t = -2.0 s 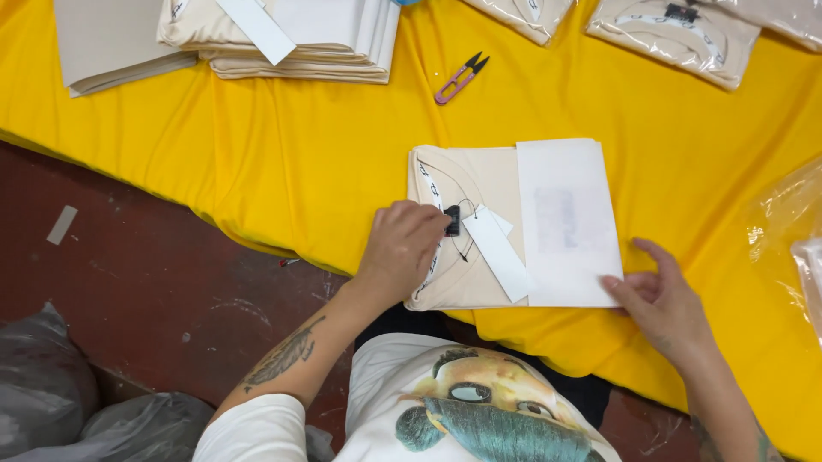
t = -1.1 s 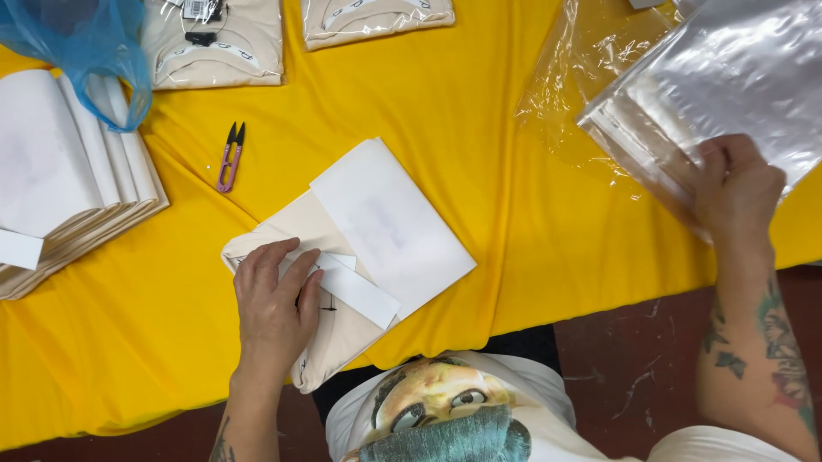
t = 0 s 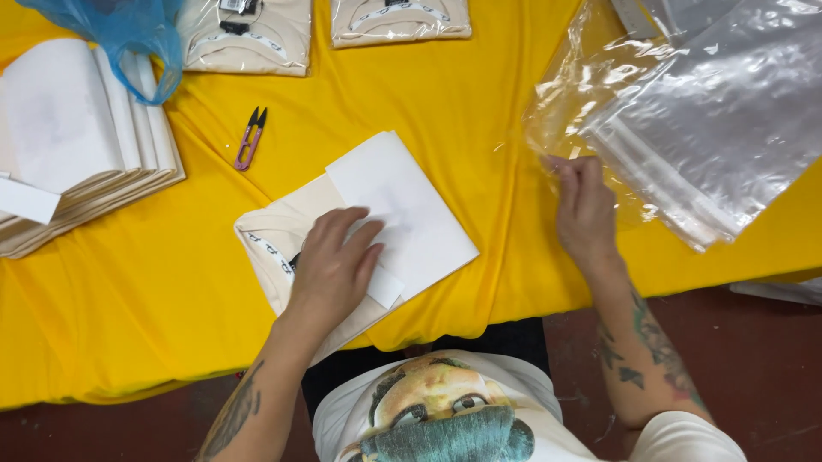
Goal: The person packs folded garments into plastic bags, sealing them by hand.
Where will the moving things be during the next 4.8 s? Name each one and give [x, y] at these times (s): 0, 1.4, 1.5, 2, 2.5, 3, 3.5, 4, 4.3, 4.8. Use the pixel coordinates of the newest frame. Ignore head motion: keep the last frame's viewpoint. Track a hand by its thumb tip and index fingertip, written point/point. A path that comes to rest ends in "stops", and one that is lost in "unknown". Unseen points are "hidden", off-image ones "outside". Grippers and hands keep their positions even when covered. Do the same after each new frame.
clear plastic bag: [610, 96] [562, 160] [563, 162] [571, 208] [571, 187] [534, 174] [505, 167] [486, 130] [464, 104] [454, 114]
left hand: [373, 243]/[378, 225] [478, 158]/[478, 154] [468, 148]/[473, 151] [469, 147]/[476, 146] [484, 130]/[484, 130] [410, 168]/[430, 168] [408, 164]/[415, 167] [372, 158]/[352, 132] [367, 176]/[352, 159] [438, 165]/[453, 155]
right hand: [570, 165]/[567, 173] [541, 165]/[499, 143] [542, 165]/[496, 145] [567, 165]/[518, 135] [519, 187]/[477, 140] [446, 212]/[457, 168] [404, 249]/[432, 163] [442, 156]/[419, 142] [434, 136]/[409, 126] [468, 123]/[441, 101]

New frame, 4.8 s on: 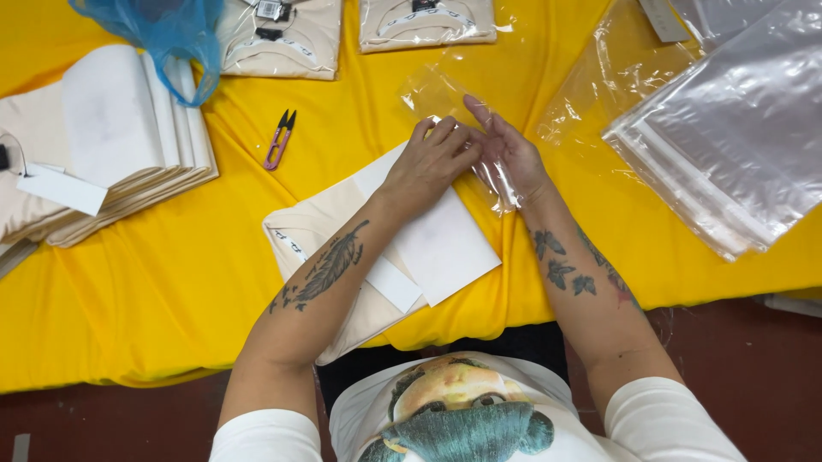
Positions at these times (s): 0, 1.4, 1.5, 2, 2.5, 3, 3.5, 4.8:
clear plastic bag: [482, 109] [492, 87] [493, 87] [484, 92] [544, 85] [518, 92] [520, 141] [500, 182]
left hand: [464, 159]/[480, 150] [417, 118]/[438, 124] [416, 118]/[438, 125] [407, 122]/[419, 125] [498, 121]/[504, 110] [463, 167]/[467, 143] [425, 145]/[446, 115] [423, 177]/[420, 151]
right hand: [495, 118]/[469, 97] [468, 127]/[462, 127] [474, 125]/[465, 123] [526, 101]/[514, 97] [475, 122]/[491, 104] [456, 138]/[449, 132] [442, 155]/[446, 152] [435, 156]/[444, 112]

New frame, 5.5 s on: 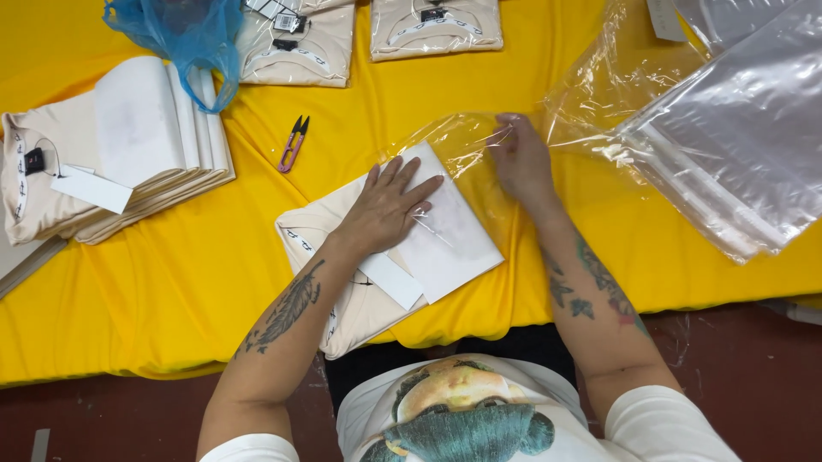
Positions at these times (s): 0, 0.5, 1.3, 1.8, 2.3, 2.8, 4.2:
clear plastic bag: [495, 148] [485, 122] [511, 104] [510, 99] [484, 104] [479, 110] [479, 112]
left hand: [429, 203]/[440, 181] [426, 199]/[432, 173] [420, 162]/[424, 150] [464, 151]/[467, 151] [419, 144]/[426, 139] [419, 163]/[404, 140] [395, 152]/[386, 116]
right hand: [496, 131]/[502, 114] [685, 82]/[697, 51] [508, 115]/[482, 102] [503, 120]/[469, 112] [470, 160]/[451, 132] [455, 159]/[444, 134] [460, 168]/[437, 151]

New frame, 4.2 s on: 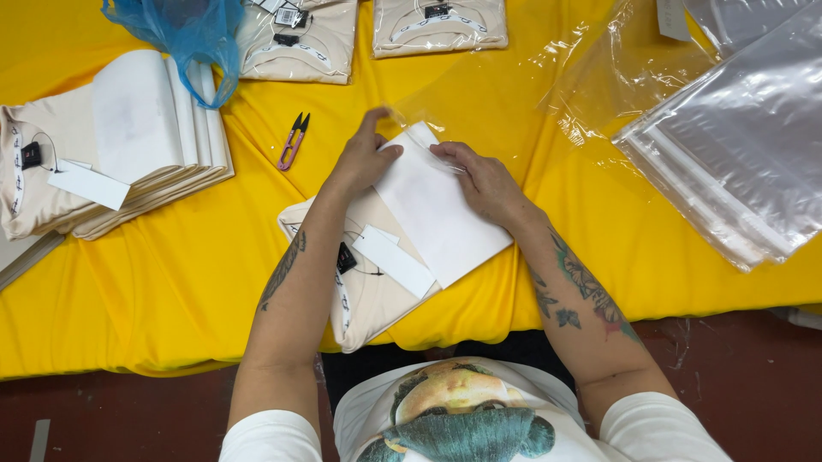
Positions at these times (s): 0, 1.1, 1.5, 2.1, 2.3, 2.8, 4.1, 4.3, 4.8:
folded cream T-shirt with white paper and tags: [393, 236] [393, 205] [393, 208] [381, 204] [380, 205] [383, 206] stops
clear plastic bag: [482, 109] [452, 89] [450, 86] [431, 82] [430, 84] [427, 97] [429, 107] stops
left hand: [396, 148]/[387, 112] [447, 144]/[466, 119] [463, 129]/[464, 125] [442, 152]/[456, 143] [432, 169]/[444, 158] [379, 163]/[384, 163] [359, 181]/[355, 158] [345, 194]/[332, 166] [353, 296]/[341, 275]
right hand: [461, 166]/[438, 148] [505, 146]/[505, 139] [485, 170]/[496, 161] [457, 160]/[459, 144] [455, 164]/[473, 143] [459, 179]/[455, 176] [424, 170]/[421, 168] [412, 192]/[409, 167] [401, 177]/[404, 173]

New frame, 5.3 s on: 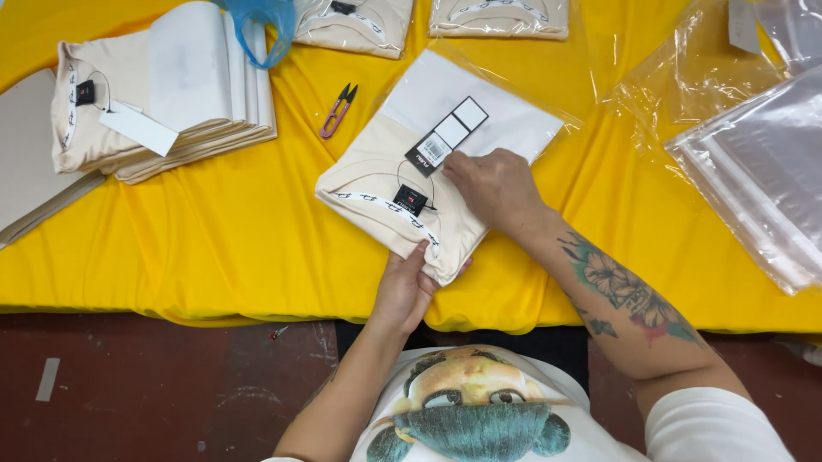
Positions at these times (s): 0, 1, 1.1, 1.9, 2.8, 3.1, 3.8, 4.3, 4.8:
folded cream T-shirt with white paper and tags: [437, 164] [464, 184] [464, 185] [464, 172] [457, 172] [452, 193] [447, 156] [446, 165] [396, 72]
clear plastic bag: [498, 83] [500, 78] [503, 78] [484, 107] [487, 99] [481, 122] [443, 169] [440, 179] [387, 99]
left hand: [425, 237]/[421, 212] [429, 228]/[441, 221] [433, 230]/[437, 220] [443, 239]/[441, 225] [426, 228]/[425, 213] [438, 243]/[440, 225] [440, 203]/[449, 194] [399, 178]/[419, 173] [403, 70]/[394, 67]
right hand: [446, 173]/[453, 160] [463, 146]/[455, 133] [459, 139]/[453, 128] [405, 167]/[403, 159] [451, 188]/[457, 192] [444, 198]/[447, 200] [398, 284]/[394, 275] [389, 304]/[393, 299] [341, 248]/[357, 256]

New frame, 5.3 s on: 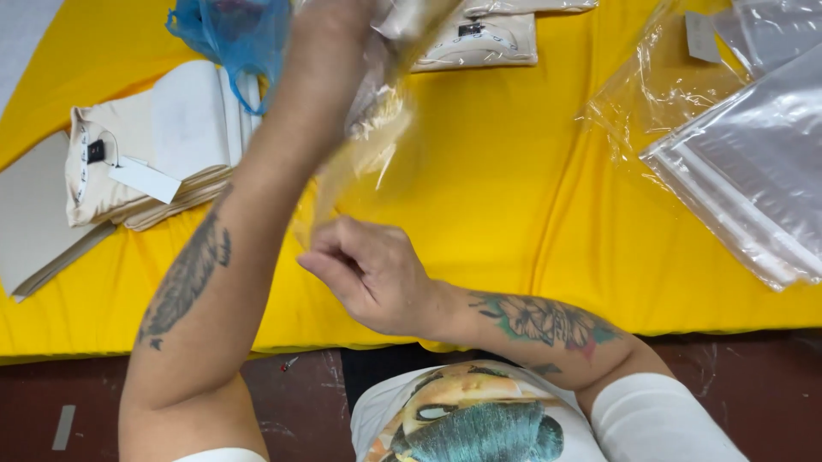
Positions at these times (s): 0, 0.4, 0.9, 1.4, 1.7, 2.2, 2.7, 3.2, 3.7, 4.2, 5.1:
folded cream T-shirt with white paper and tags: [392, 38] [431, 143] [438, 148] [428, 130] [429, 136] [432, 137] [425, 125] [431, 125] [464, 186] stops
clear plastic bag: [379, 90] [429, 167] [441, 178] [431, 163] [433, 168] [433, 168] [425, 157] [430, 158] [464, 214] [468, 221] [468, 221]
left hand: [433, 44]/[441, 11] [472, 228]/[493, 202] [404, 245]/[401, 220] [415, 278]/[414, 266] [413, 278]/[413, 273] [415, 279]/[417, 284] [319, 398]/[325, 398] [364, 348]/[365, 341] [363, 274]/[373, 250] [532, 189]/[523, 173] [391, 303]/[414, 281]
right hand: [305, 253]/[315, 262] [414, 303]/[418, 300] [439, 218]/[441, 183] [414, 227]/[405, 197] [415, 230]/[403, 199] [416, 227]/[403, 197] [449, 206]/[426, 181] [484, 239]/[463, 220] [539, 289]/[511, 277] [524, 313]/[514, 280] [535, 317]/[521, 275]

